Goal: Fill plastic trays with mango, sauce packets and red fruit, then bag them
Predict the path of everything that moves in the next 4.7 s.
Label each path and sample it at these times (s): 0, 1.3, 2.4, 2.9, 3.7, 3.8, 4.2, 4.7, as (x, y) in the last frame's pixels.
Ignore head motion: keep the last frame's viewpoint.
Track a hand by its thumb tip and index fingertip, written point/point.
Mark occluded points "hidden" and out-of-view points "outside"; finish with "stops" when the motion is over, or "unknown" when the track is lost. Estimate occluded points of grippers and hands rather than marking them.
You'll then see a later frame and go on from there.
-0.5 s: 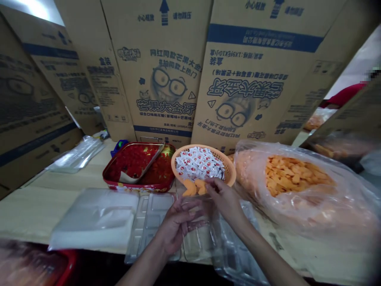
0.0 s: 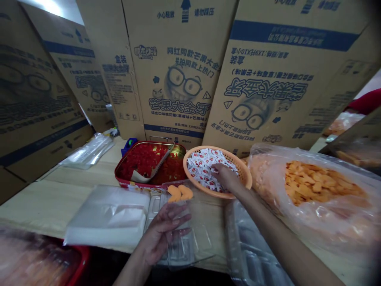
clear plastic tray: (188, 222) (162, 226) (126, 222) (124, 221) (124, 222) (122, 223) (119, 223) (118, 223)
orange mango pieces: (174, 193) (149, 197) (114, 203) (111, 203) (110, 204) (108, 205) (103, 207) (106, 205)
orange mango pieces: (186, 192) (161, 195) (125, 199) (122, 198) (121, 199) (119, 200) stops
white sauce packet: hidden (149, 219) (113, 225) (111, 222) (111, 223) (110, 223) (106, 224) hidden
red fruit pieces: hidden hidden hidden hidden hidden hidden (133, 225) (116, 236)
left hand: (179, 222)/(174, 205) (147, 236)/(151, 206) (109, 243)/(113, 214) (108, 238)/(111, 209) (109, 238)/(113, 211) (109, 238)/(112, 210) (106, 239)/(109, 213) (108, 226)/(112, 212)
right hand: (212, 173)/(210, 170) (207, 170)/(205, 169) (161, 177)/(164, 179) (167, 172)/(165, 171) (146, 184)/(147, 184) (133, 204)/(135, 206) (128, 216)/(131, 217) (95, 228)/(98, 229)

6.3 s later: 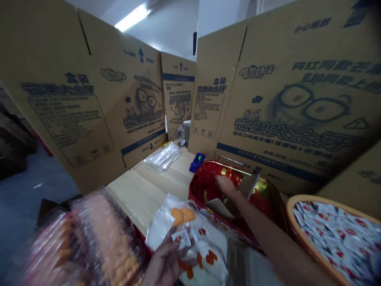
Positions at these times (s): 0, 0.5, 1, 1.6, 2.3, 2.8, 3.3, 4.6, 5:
clear plastic tray: (193, 245) (194, 248) (198, 266) (201, 281) outside outside outside (347, 266) (311, 247)
clear plastic bag: hidden hidden hidden hidden (179, 227) (179, 227) (189, 228) (190, 278) outside
orange mango pieces: (177, 216) (179, 223) (182, 232) (185, 242) (197, 262) (232, 270) (275, 281) outside (347, 234)
orange mango pieces: (188, 214) (191, 221) (195, 232) (197, 242) (211, 263) (250, 278) outside outside (373, 260)
white sauce packet: (182, 239) (183, 246) (187, 257) (187, 270) outside outside outside (336, 239) (300, 225)
white sauce packet: (201, 233) (203, 240) (207, 255) (211, 268) outside outside outside outside (330, 273)
red fruit pieces: (199, 262) (195, 275) outside outside outside outside outside (312, 266) (280, 252)
left hand: (179, 242)/(178, 221) (181, 252)/(181, 229) (182, 268)/(182, 239) (185, 280)/(184, 247) outside/(199, 265) unknown

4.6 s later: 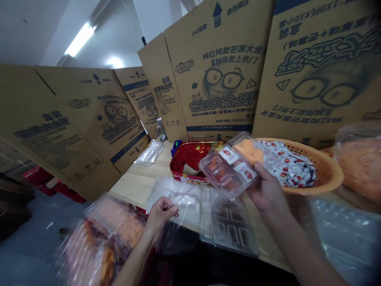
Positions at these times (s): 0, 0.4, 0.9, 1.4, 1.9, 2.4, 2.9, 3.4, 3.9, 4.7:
clear plastic tray: (233, 165) (220, 165) (212, 165) (204, 172) (200, 184) (184, 208) (168, 247) outside outside (95, 268)
clear plastic tray lid: (233, 164) (220, 163) (212, 164) (204, 170) (200, 183) (184, 206) (170, 244) outside (87, 281) (102, 265)
clear plastic bag: (179, 218) (183, 231) (185, 236) (186, 237) (189, 241) (190, 236) (182, 250) outside (100, 278) (109, 267)
orange mango pieces: (244, 148) (231, 150) (223, 152) (213, 157) (200, 165) (177, 185) (159, 219) hidden hidden hidden
orange mango pieces: (256, 156) (240, 157) (232, 159) (223, 164) (210, 169) (189, 186) (170, 217) hidden hidden hidden
white sauce packet: (229, 155) (214, 156) (206, 158) (198, 167) (189, 181) (173, 207) (158, 245) hidden hidden hidden
white sauce packet: (246, 172) (228, 172) (219, 173) (213, 181) (208, 191) (193, 210) (177, 243) hidden hidden hidden
red fruit pieces: (221, 173) (208, 174) (199, 175) (195, 186) (191, 203) (182, 228) (167, 271) hidden hidden hidden
left hand: (179, 205)/(175, 206) (183, 214)/(182, 219) (184, 219)/(181, 220) (173, 213)/(175, 217) (173, 207)/(175, 207) (168, 205)/(171, 205) (154, 216)/(158, 212) outside/(106, 281) (66, 283)/outside (83, 276)/(85, 279)
right hand: (251, 164)/(250, 159) (236, 163)/(232, 159) (227, 165)/(225, 161) (219, 172)/(219, 169) (211, 179)/(213, 176) (190, 196)/(191, 190) (170, 220)/(170, 205) (127, 263)/(121, 259) outside/(116, 278) outside

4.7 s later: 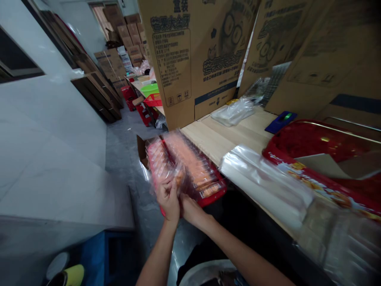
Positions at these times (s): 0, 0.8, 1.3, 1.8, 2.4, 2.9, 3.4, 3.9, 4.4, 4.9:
right hand: (180, 206)/(178, 199) (282, 224)/(269, 215) unknown

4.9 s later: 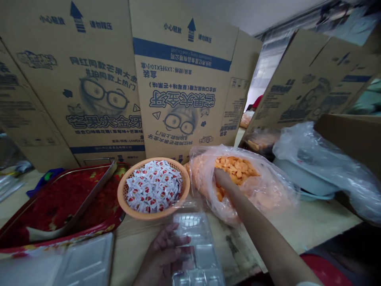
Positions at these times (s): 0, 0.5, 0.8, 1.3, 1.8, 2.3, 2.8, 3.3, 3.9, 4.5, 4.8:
clear plastic tray: (193, 250) (195, 255) (198, 262) (192, 262) (167, 250) (150, 266) (122, 284) outside outside outside outside
orange mango pieces: hidden (221, 179) (187, 218) (173, 221) (158, 215) (137, 229) (97, 247) (79, 264) (76, 261) (63, 261) (64, 257)
orange mango pieces: hidden hidden hidden hidden hidden (151, 221) (115, 238) (92, 255) (95, 251) (83, 249) (84, 245)
left hand: (183, 248)/(177, 225) (186, 248)/(182, 226) (182, 257)/(181, 228) (173, 257)/(175, 232) (157, 246)/(160, 224) (131, 272)/(134, 241) outside/(96, 260) outside/(77, 279) outside/(72, 276) outside/(62, 275) outside/(64, 272)
right hand: (211, 175)/(213, 175) (221, 180)/(223, 179) (196, 212)/(192, 214) (214, 189)/(205, 183) unknown

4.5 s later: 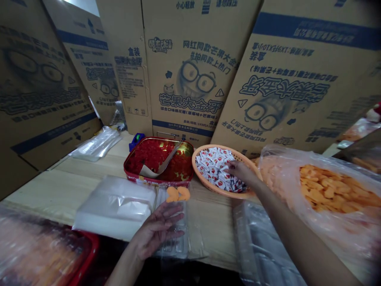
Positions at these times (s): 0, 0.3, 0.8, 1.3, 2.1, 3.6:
clear plastic tray: (183, 222) (185, 219) (183, 214) (176, 215) (138, 216) (127, 213)
orange mango pieces: (173, 195) (173, 192) (172, 188) (164, 189) (124, 196) (115, 197)
orange mango pieces: (184, 193) (185, 191) (180, 183) (174, 187) (136, 190) (125, 192)
white sauce packet: hidden (227, 162) (186, 190) (167, 207) (127, 213) (119, 210)
white sauce packet: hidden hidden (192, 183) (186, 195) (145, 203) (135, 199)
left hand: (170, 225)/(172, 203) (172, 222)/(173, 201) (176, 219)/(175, 195) (167, 223)/(167, 196) (124, 233)/(124, 204) (118, 223)/(118, 201)
right hand: (224, 170)/(231, 170) (223, 159)/(228, 161) (190, 177)/(194, 177) (183, 190)/(183, 192) (176, 182)/(173, 179) (118, 225)/(113, 229)

